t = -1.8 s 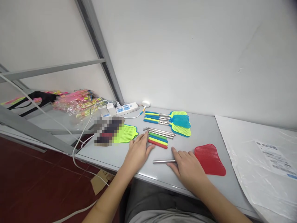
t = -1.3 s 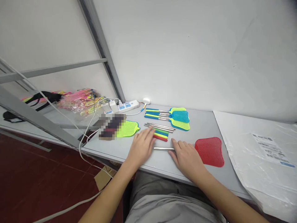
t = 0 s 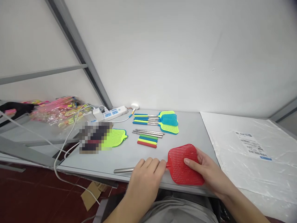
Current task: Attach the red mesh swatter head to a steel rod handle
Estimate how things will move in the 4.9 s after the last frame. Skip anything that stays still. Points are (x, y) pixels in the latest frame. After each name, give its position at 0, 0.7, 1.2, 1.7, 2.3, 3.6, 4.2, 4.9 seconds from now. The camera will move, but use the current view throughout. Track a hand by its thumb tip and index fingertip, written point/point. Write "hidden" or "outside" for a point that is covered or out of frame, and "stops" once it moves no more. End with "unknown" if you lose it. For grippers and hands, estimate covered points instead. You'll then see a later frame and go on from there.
red mesh swatter head: (185, 165) (192, 175) (191, 160) (216, 163) (220, 157) (193, 119) (189, 127) (192, 124)
steel rod handle: (138, 168) (133, 175) (133, 170) (156, 150) (159, 152) (163, 137) (157, 153) (163, 147)
left hand: (160, 169)/(165, 164) (159, 178)/(163, 173) (162, 166)/(164, 166) (179, 154)/(181, 156) (184, 153)/(187, 154) (181, 125)/(180, 135) (181, 135)/(177, 145) (185, 132)/(180, 141)
right hand: (186, 158)/(181, 154) (207, 178)/(195, 180) (210, 163)/(202, 150) (219, 154)/(204, 149) (238, 171)/(230, 145) (191, 119)/(186, 117) (188, 123)/(188, 127) (191, 120)/(191, 124)

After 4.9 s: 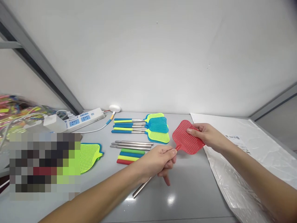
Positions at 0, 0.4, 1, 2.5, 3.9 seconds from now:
red mesh swatter head: (188, 137) (187, 134) (198, 120) (196, 117) (127, 149)
steel rod handle: (152, 176) (154, 173) (177, 162) (178, 160) outside
left hand: (181, 151)/(175, 162) (177, 146)/(172, 158) (196, 129)/(195, 143) (183, 124)/(182, 150) (60, 177)/(52, 193)
right hand: (187, 131)/(185, 135) (188, 126)/(185, 130) (192, 124)/(194, 141) (194, 119)/(188, 130) (134, 156)/(116, 158)

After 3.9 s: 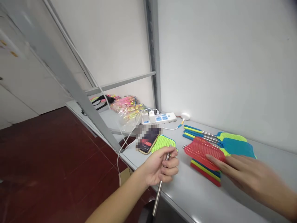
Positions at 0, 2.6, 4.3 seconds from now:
red mesh swatter head: (203, 153) (170, 151) (170, 151)
steel rod handle: (161, 181) (274, 171) hidden
right hand: (218, 164)/(200, 156) (270, 184)/(260, 181) (267, 194)/(257, 185)

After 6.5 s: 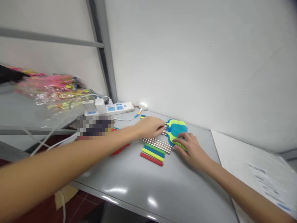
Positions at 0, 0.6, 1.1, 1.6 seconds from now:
left hand: (163, 129)/(159, 132) (176, 124)/(175, 123) (163, 123)/(161, 125) (142, 124)/(142, 124)
right hand: (176, 147)/(172, 143) (176, 141)/(173, 138) (165, 133)/(164, 132) (165, 130)/(166, 133)

